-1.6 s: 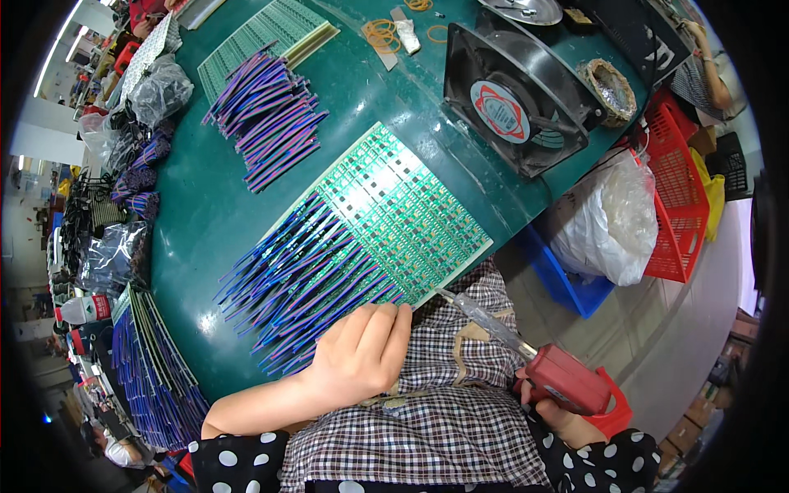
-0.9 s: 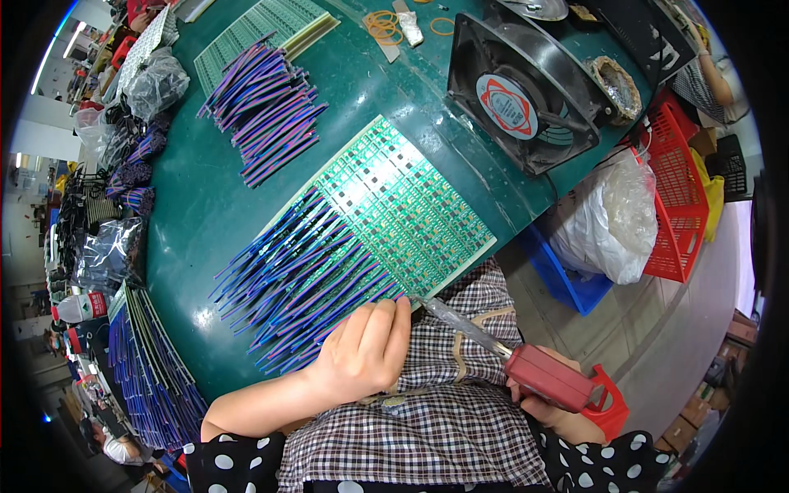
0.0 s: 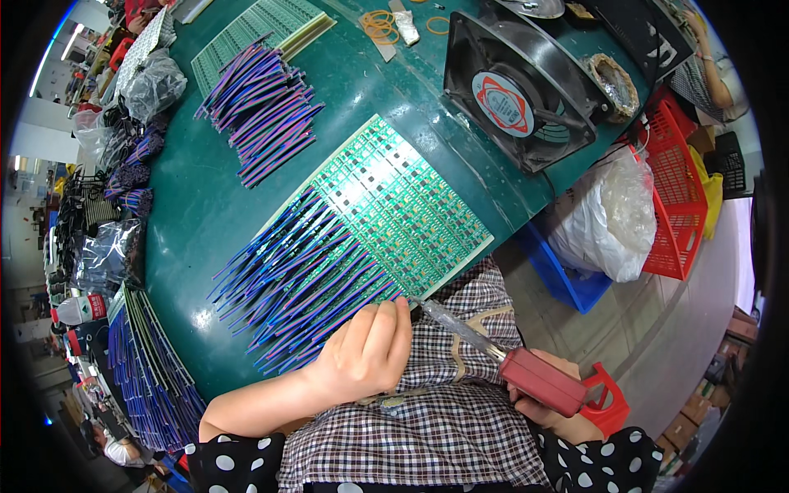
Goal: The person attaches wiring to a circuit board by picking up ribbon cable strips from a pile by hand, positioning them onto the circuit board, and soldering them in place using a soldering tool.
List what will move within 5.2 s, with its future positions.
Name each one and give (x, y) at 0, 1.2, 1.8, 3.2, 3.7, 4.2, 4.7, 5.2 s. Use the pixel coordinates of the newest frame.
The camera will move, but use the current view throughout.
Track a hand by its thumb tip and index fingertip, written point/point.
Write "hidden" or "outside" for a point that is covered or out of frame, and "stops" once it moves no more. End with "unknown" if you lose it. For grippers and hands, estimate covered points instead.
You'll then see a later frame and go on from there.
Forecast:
red soldering gun: (517, 366) (546, 350) (544, 313) (484, 263) (485, 265) (480, 270) (494, 272) (518, 264)
blue-purple ribbon cable strip: hidden hidden (263, 141) (243, 203) stops
left hand: (387, 323)/(401, 298) (392, 328)/(400, 303) (302, 159)/(303, 150) (327, 217)/(336, 180) (328, 214)/(334, 181) (329, 213)/(336, 183) (329, 214)/(336, 182) (306, 170)/(308, 149)
right hand: (495, 409)/(516, 357) (527, 396)/(525, 361) (532, 361)/(527, 313) (465, 319)/(483, 259) (464, 325)/(481, 255) (465, 329)/(482, 258) (470, 331)/(489, 263) (496, 320)/(511, 258)

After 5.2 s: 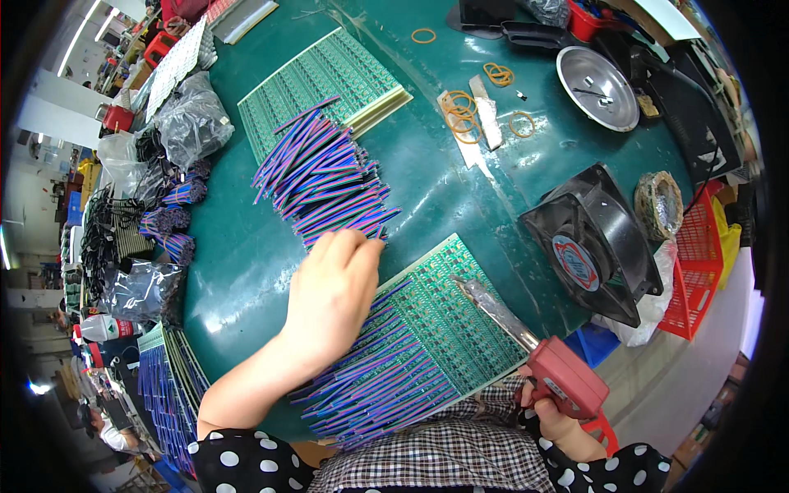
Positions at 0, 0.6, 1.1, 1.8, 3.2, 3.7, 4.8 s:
red soldering gun: (546, 357) (537, 353) (533, 358) (519, 365) (513, 372) (519, 369) (528, 365)
blue-purple ribbon cable strip: (355, 254) (342, 242) (339, 329) hidden (338, 331) stops
left hand: (372, 266)/(376, 246) (353, 250)/(355, 237) (393, 309)/(407, 290) unknown
right hand: (520, 404)/(541, 349) (515, 395)/(526, 362) (508, 400)/(520, 367) (496, 405)/(520, 358) (491, 418)/(515, 364) (492, 415)/(520, 359) (504, 406)/(526, 361)

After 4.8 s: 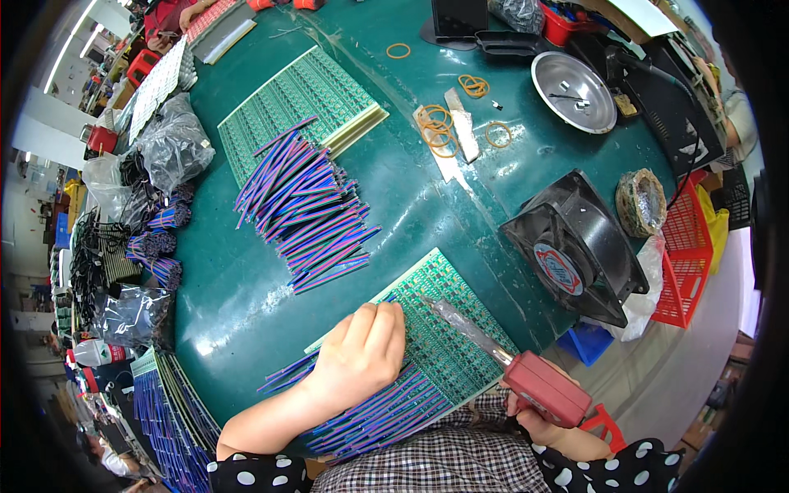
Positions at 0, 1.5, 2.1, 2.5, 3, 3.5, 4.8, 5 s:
red soldering gun: (520, 371) (532, 364) (534, 364) (528, 371) (511, 377) stops
blue-purple ribbon cable strip: hidden hidden (348, 295) (340, 355) stops
left hand: (388, 328)/(396, 306) (363, 300)/(370, 279) (372, 299)/(378, 287) (389, 333)/(399, 312) stops
right hand: (499, 413)/(518, 367) (505, 405)/(517, 373) (509, 406)/(516, 381) (503, 410)/(511, 383) (491, 421)/(516, 364) (494, 426)/(514, 370) stops

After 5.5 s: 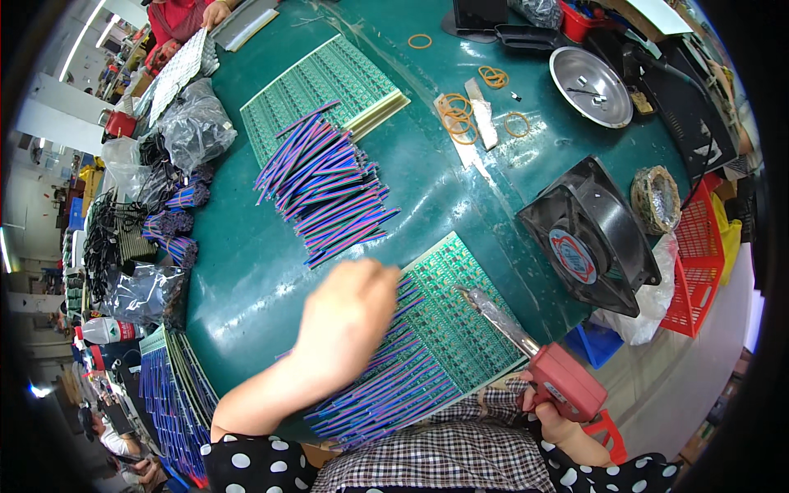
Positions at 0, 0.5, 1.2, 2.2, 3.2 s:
red soldering gun: (546, 361) (541, 362) (539, 368) (519, 378) (519, 376)
blue-purple ribbon cable strip: hidden (341, 245) (350, 343) stops
left hand: (385, 297)/(393, 277) (351, 241)/(352, 231) (406, 326)/(417, 307) stops
right hand: (521, 407)/(531, 372) (519, 404)/(527, 374) (514, 414)/(531, 364) (494, 422)/(523, 370) (494, 422)/(521, 367)

